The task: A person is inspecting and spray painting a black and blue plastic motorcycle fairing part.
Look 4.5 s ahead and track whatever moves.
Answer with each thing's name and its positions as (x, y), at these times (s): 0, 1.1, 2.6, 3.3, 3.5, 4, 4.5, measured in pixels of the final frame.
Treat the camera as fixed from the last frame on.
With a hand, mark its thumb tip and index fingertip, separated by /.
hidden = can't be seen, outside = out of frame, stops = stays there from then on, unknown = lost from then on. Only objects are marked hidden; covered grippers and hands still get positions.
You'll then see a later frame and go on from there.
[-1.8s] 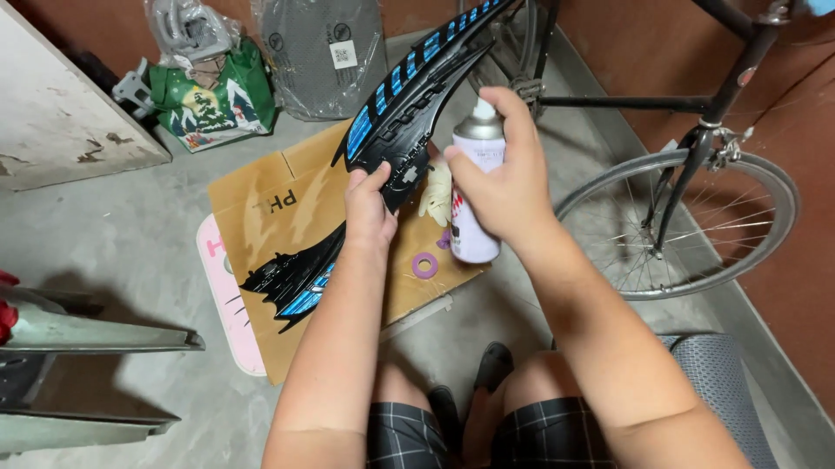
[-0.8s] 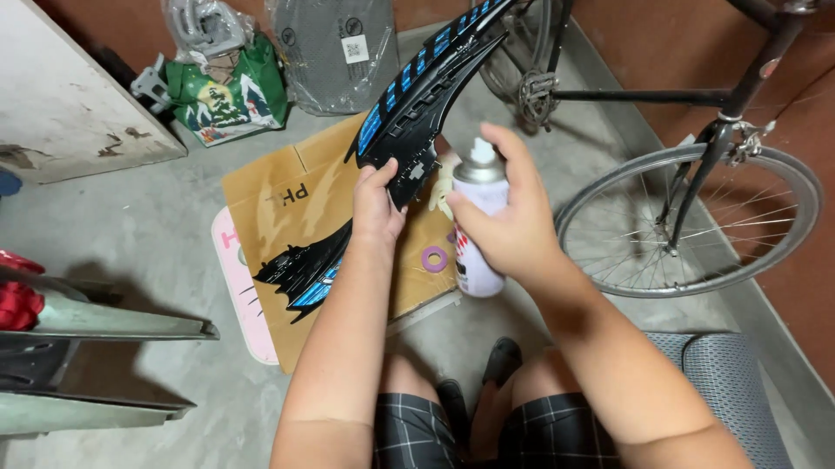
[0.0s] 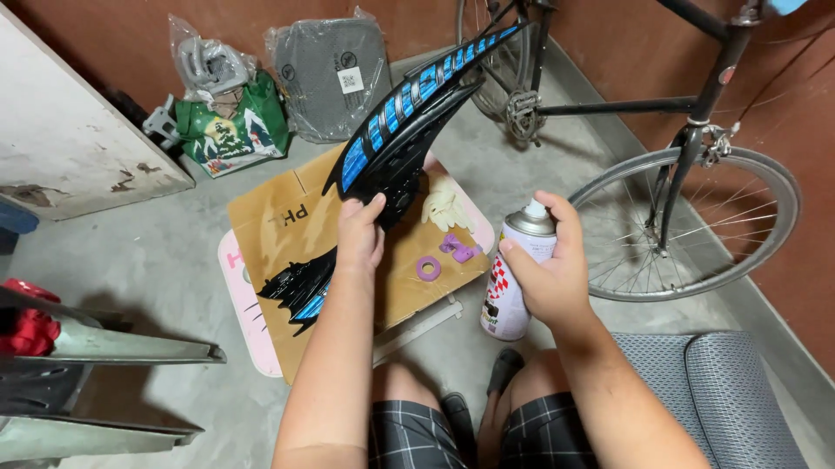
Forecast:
black and blue plastic fairing: (399, 133) (381, 136) (395, 138) (383, 138) (378, 142) (355, 142) (363, 146)
lavender spray paint can: (517, 274) (561, 157) (519, 194) (494, 221) (475, 221) (546, 150) (503, 169)
left hand: (384, 195)/(374, 183) (332, 185)/(329, 186) (347, 175)/(342, 185) (339, 178)/(335, 188) (335, 181)/(330, 192) (331, 201)/(318, 186) (340, 203)/(327, 187)
right hand: (508, 245)/(541, 196) (557, 112)/(600, 65) (497, 159)/(528, 103) (474, 197)/(499, 133) (450, 195)/(471, 133) (545, 106)/(588, 59) (485, 135)/(511, 84)

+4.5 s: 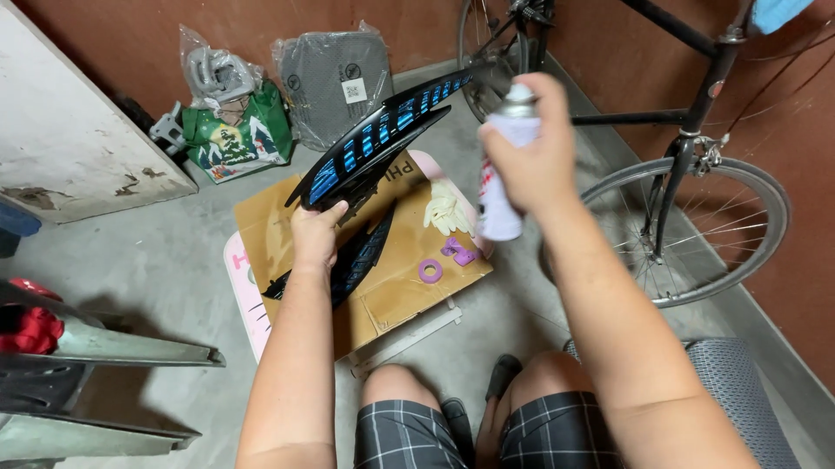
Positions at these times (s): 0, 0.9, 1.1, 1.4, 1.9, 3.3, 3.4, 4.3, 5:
black and blue plastic fairing: (370, 147) (374, 148) (369, 149) (365, 149) (365, 153) (384, 143) (384, 144) (395, 146) (391, 146)
lavender spray paint can: (506, 167) (559, 156) (556, 158) (556, 161) (543, 166) (475, 198) (477, 191) (503, 205) (495, 191)
left hand: (347, 202)/(335, 187) (348, 203)/(337, 192) (351, 207)/(336, 190) (349, 209)/(338, 209) (347, 213)/(330, 216) (348, 196)/(349, 206) (349, 195)/(350, 206) (375, 202)/(358, 186) (370, 202)/(353, 188)
right hand: (490, 134)/(515, 86) (561, 115)/(607, 73) (552, 118)/(596, 71) (551, 118)/(594, 71) (533, 130)/(575, 77) (459, 166)/(487, 107) (455, 155)/(484, 99) (483, 174)/(520, 118) (476, 156)/(516, 96)

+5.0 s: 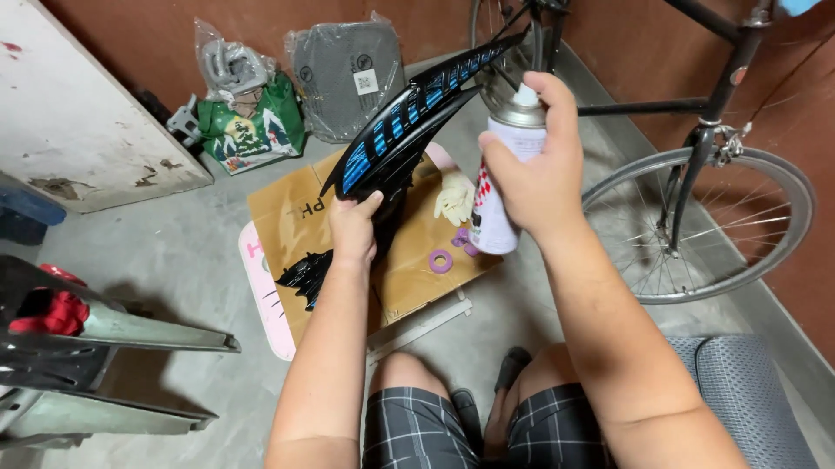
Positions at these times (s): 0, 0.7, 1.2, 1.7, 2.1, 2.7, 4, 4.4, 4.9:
black and blue plastic fairing: (402, 133) (403, 140) (396, 139) (341, 219) (316, 313) (329, 328) (318, 335) (296, 310) (300, 314)
lavender spray paint can: (506, 175) (502, 195) (501, 208) (535, 310) (504, 345) (504, 350) stops
left hand: (381, 189)/(364, 175) (381, 198)/(363, 179) (376, 197)/(361, 183) (328, 288)/(301, 264) (314, 395)/(289, 376) (317, 401)/(295, 385) (308, 399)/(293, 394) (304, 397)/(284, 434) (303, 399)/(289, 406)
right hand: (486, 139)/(528, 77) (474, 165)/(511, 99) (475, 182)/(513, 111) (525, 290)/(554, 251) (490, 332)/(513, 295) (489, 336)/(508, 301) stops

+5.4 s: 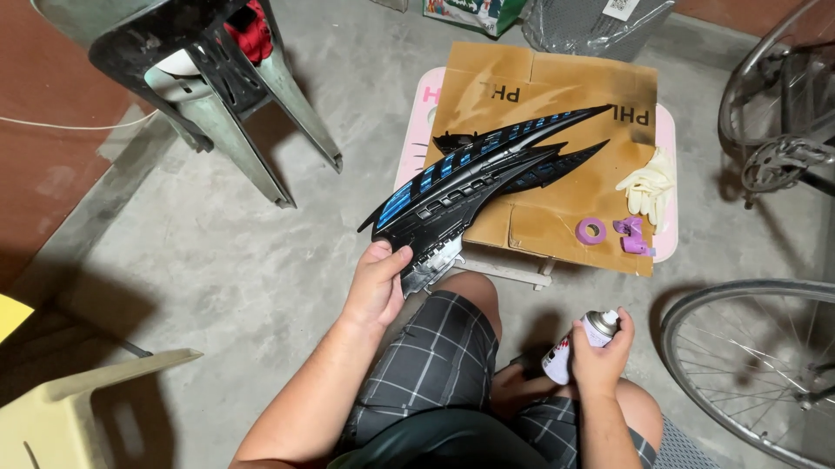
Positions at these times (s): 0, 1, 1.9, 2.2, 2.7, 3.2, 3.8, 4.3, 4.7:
black and blue plastic fairing: (451, 190) (469, 212) (475, 210) (472, 203) (462, 187) (450, 191) (455, 194) (461, 207) (469, 212)
left hand: (410, 250)/(391, 250) (410, 248)/(418, 233) (396, 238)/(397, 254) (393, 244)/(395, 250) (389, 234)/(393, 245) (389, 232)/(395, 241) (390, 232)/(397, 239) (395, 241)/(391, 259) (393, 247)/(393, 249)

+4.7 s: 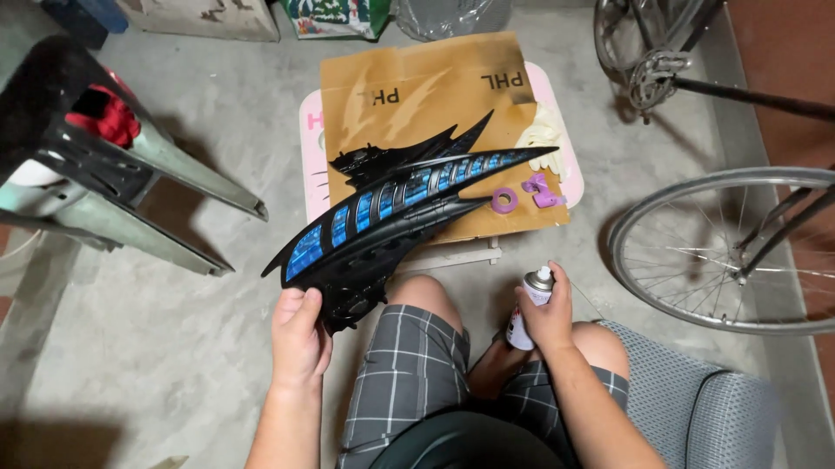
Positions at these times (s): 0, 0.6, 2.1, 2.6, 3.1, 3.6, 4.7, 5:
black and blue plastic fairing: (376, 227) (393, 250) (346, 224) (344, 222) (340, 218) (335, 222) (296, 186) (287, 184)
left hand: (313, 288)/(314, 289) (319, 301)/(326, 267) (254, 174)/(281, 150) (252, 176)/(279, 151) (259, 185)/(274, 150) (251, 186)/(256, 158) (204, 182)/(207, 151) (199, 184)/(199, 153)

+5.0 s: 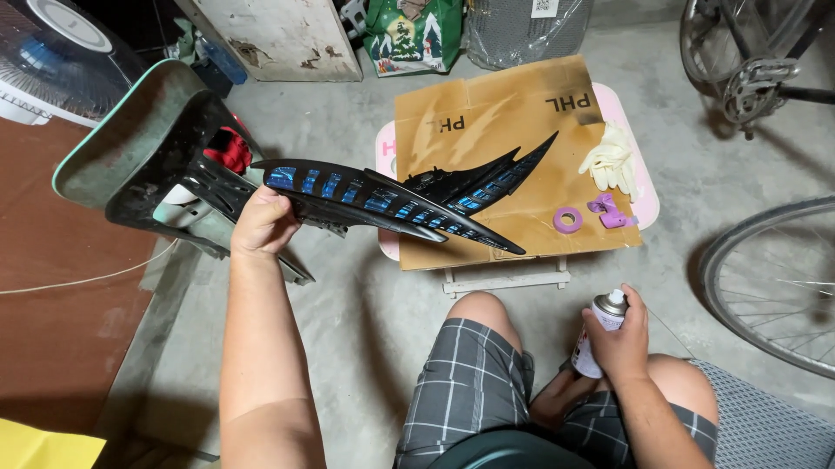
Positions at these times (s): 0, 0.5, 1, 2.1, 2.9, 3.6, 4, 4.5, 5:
black and blue plastic fairing: (361, 201) (352, 202) (400, 130) (468, 117) stops
black and blue plastic fairing: (472, 186) (472, 186) (472, 186) (472, 186) (472, 186) (473, 191) (474, 193) (482, 190) (506, 210)
lavender spray paint can: (598, 335) (598, 335) (599, 333) (593, 326) (593, 325) (591, 330) (591, 329) (592, 330) (706, 357)
left hand: (293, 201)/(295, 176) (289, 202)/(291, 182) (352, 158)/(352, 164) (429, 123)/(417, 130) (402, 153)/(400, 157) (406, 200)/(418, 175) (412, 211)/(417, 192) (425, 197)/(419, 189) (413, 223)/(406, 212)
right hand: (585, 314)/(626, 286) (585, 313)/(624, 286) (585, 313)/(624, 286) (581, 311)/(614, 285) (579, 309)/(618, 283) (577, 313)/(615, 287) (577, 311)/(615, 287) (577, 311)/(617, 285) (716, 327)/(782, 308)

